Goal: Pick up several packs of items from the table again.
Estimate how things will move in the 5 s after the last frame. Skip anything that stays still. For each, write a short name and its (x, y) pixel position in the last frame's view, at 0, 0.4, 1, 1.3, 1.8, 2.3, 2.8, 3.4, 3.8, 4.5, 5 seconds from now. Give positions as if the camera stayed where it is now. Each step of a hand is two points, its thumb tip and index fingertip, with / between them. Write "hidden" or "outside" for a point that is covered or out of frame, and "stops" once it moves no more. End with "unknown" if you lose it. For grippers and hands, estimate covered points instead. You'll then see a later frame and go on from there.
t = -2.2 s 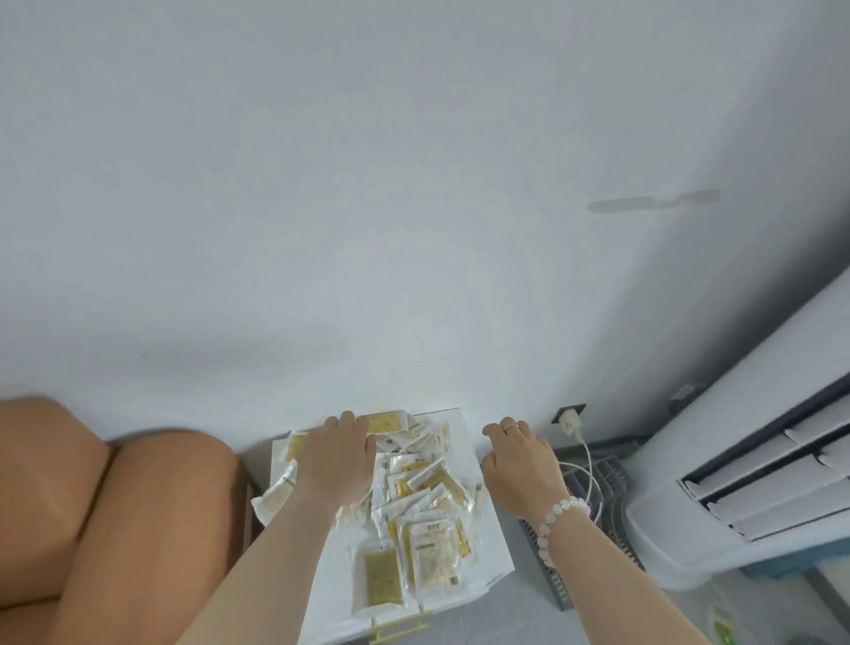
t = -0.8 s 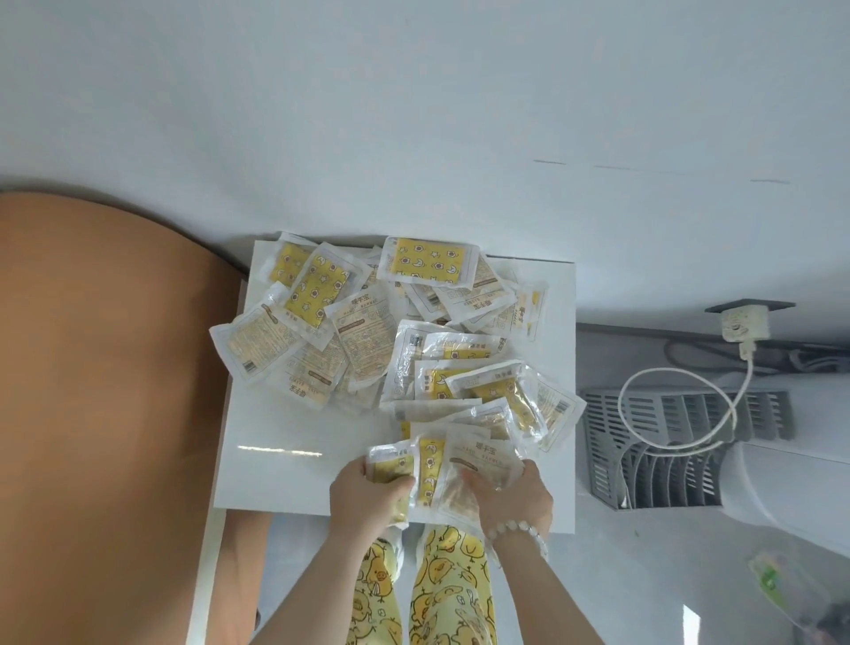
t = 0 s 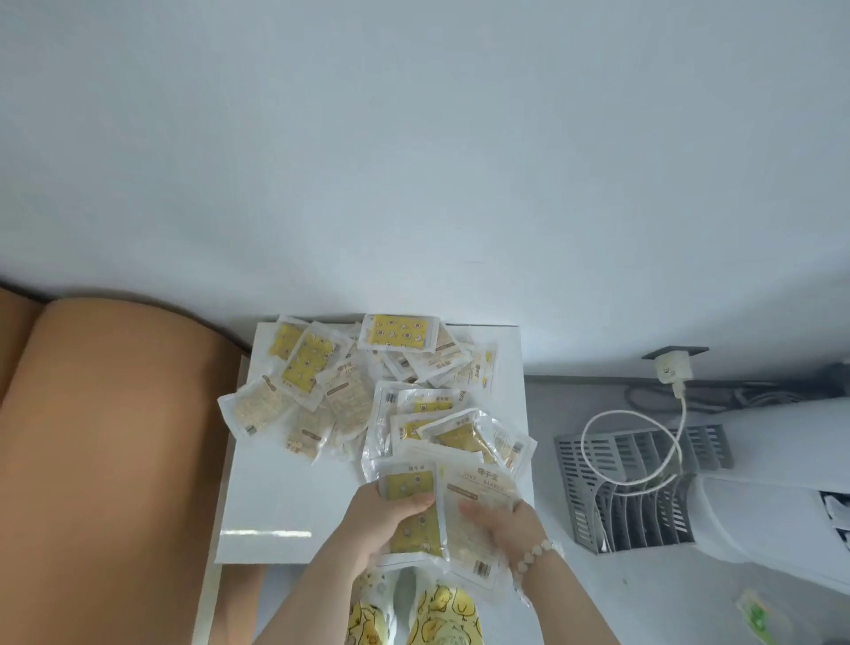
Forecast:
stack of yellow packets: (413, 512) (490, 368) outside hidden hidden hidden hidden hidden hidden hidden hidden
stack of white and beige packets: (478, 523) (613, 423) outside hidden hidden hidden hidden hidden hidden hidden hidden
left hand: (435, 503)/(427, 493) (520, 366)/(505, 369) outside unknown
right hand: (454, 510)/(466, 506) (610, 393)/(603, 399) unknown

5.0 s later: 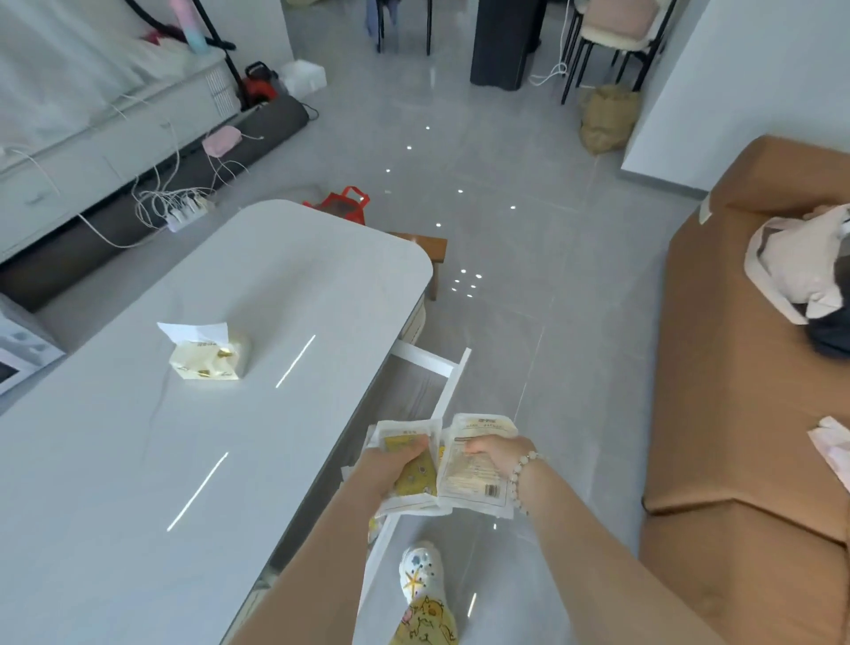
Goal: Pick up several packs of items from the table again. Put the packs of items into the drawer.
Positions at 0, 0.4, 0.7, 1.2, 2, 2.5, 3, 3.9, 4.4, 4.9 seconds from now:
stack of yellow packets: (409, 465) (389, 429) (361, 457) (364, 461) (364, 462) (338, 400) hidden hidden hidden hidden
stack of white and beige packets: (478, 464) (446, 434) (406, 440) (392, 439) (390, 438) (356, 376) hidden hidden hidden hidden
left hand: (428, 441)/(421, 452) (396, 440)/(398, 440) (369, 470)/(366, 469) (371, 467)/(364, 474) (368, 475)/(344, 485) (252, 311)/(233, 309) outside unknown
right hand: (464, 443)/(474, 445) (435, 418)/(446, 423) (397, 427)/(404, 430) (385, 434)/(387, 432) (390, 423)/(394, 413) (300, 299)/(296, 290) outside unknown

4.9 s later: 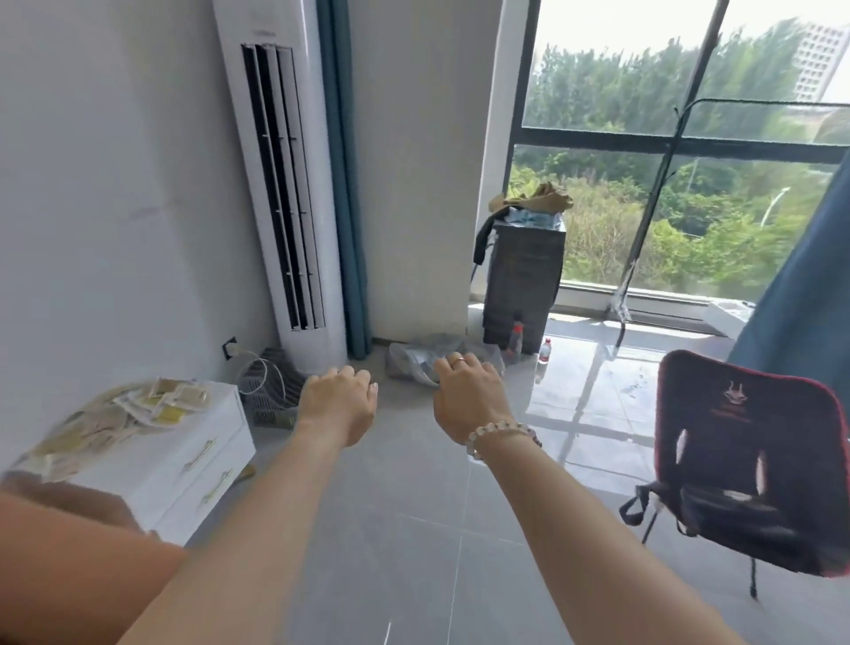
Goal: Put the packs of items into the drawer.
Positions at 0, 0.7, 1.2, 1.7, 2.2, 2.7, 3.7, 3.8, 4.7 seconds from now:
left hand: (372, 378)/(359, 382) (264, 336)/(253, 341) (240, 293)/(231, 300) (202, 276)/(193, 284) (117, 308)/(111, 319) (71, 336)/(62, 344) (174, 416)/(140, 404) (175, 416)/(142, 405) (167, 412)/(163, 399)
right hand: (443, 381)/(436, 367) (318, 321)/(315, 321) (291, 278)/(287, 280) (239, 257)/(235, 260) (168, 278)/(159, 280) (132, 320)/(124, 324) (184, 407)/(186, 393) (183, 407)/(190, 395) (184, 381)/(194, 378)

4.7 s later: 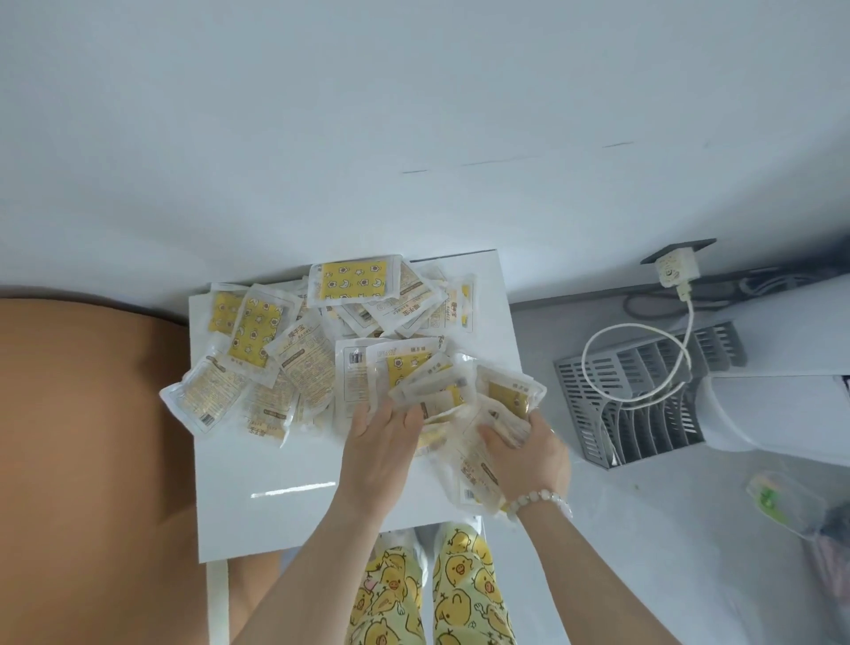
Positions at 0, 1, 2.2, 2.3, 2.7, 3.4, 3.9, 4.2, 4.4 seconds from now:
bunch of yellow patterned packets: (428, 428) (681, 230) hidden hidden hidden hidden hidden hidden hidden
bunch of beige and yellow packets: (483, 450) (751, 406) hidden hidden hidden hidden hidden hidden hidden
left hand: (389, 465)/(407, 436) (641, 261)/(586, 194) unknown
right hand: (481, 422)/(504, 433) (844, 294)/(837, 316) unknown

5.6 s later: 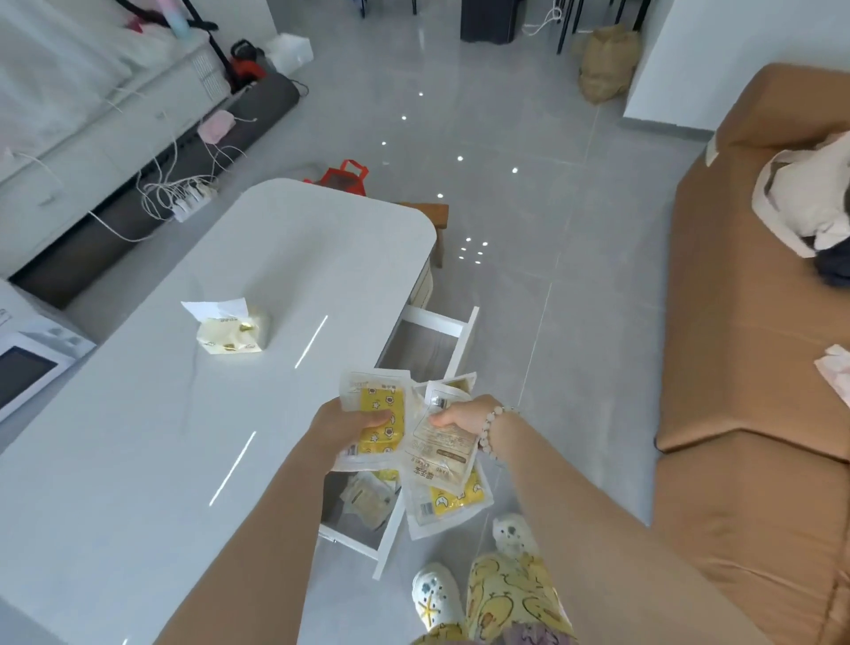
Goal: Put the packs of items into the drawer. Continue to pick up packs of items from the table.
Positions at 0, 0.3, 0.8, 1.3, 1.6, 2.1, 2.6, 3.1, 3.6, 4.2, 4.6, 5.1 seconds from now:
bunch of yellow patterned packets: (377, 419) (378, 369) (398, 370) (405, 393) (403, 389) (409, 386) (404, 388) (404, 388) hidden hidden hidden hidden
bunch of beige and yellow packets: (442, 455) (437, 391) (446, 374) (428, 375) (421, 374) (426, 375) (421, 369) (381, 306) hidden hidden hidden hidden
left hand: (394, 418)/(387, 409) (392, 365)/(385, 362) (404, 363)/(394, 369) (407, 381)/(394, 400) (406, 383)/(398, 389) (410, 383)/(398, 393) (412, 381)/(382, 400) (286, 309)/(272, 316) outside unknown
right hand: (429, 419)/(452, 417) (422, 361)/(446, 366) (423, 355)/(446, 360) (411, 369)/(426, 369) (407, 375)/(412, 368) (414, 379)/(424, 365) (414, 375)/(426, 345) (328, 270)/(339, 259) (39, 253)/(35, 252) unknown

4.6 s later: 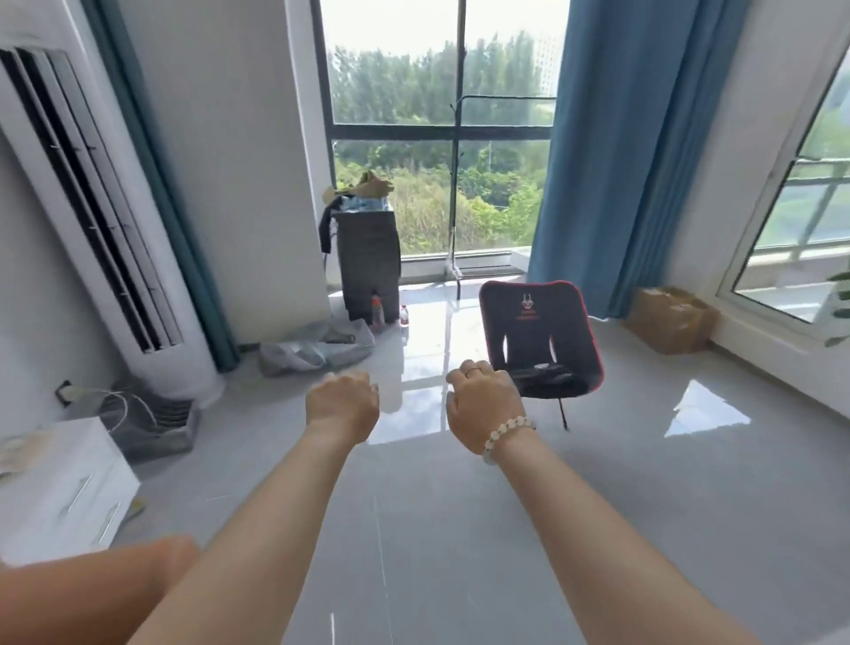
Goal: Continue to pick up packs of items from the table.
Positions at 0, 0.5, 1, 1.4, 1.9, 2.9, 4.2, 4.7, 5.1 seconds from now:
bunch of clear-wrapped yellow packets: hidden hidden hidden hidden hidden outside (33, 459) (43, 463) (51, 468)
left hand: (370, 376)/(359, 380) (255, 360)/(244, 364) (158, 335)/(143, 342) (64, 334)/(49, 343) (8, 321)/outside outside outside outside outside
right hand: (449, 385)/(449, 369) (310, 349)/(312, 345) (200, 324)/(200, 329) (117, 314)/(119, 318) (74, 295)/(75, 298) outside outside/(4, 440) (3, 465)/(26, 445) (15, 462)/(33, 455)

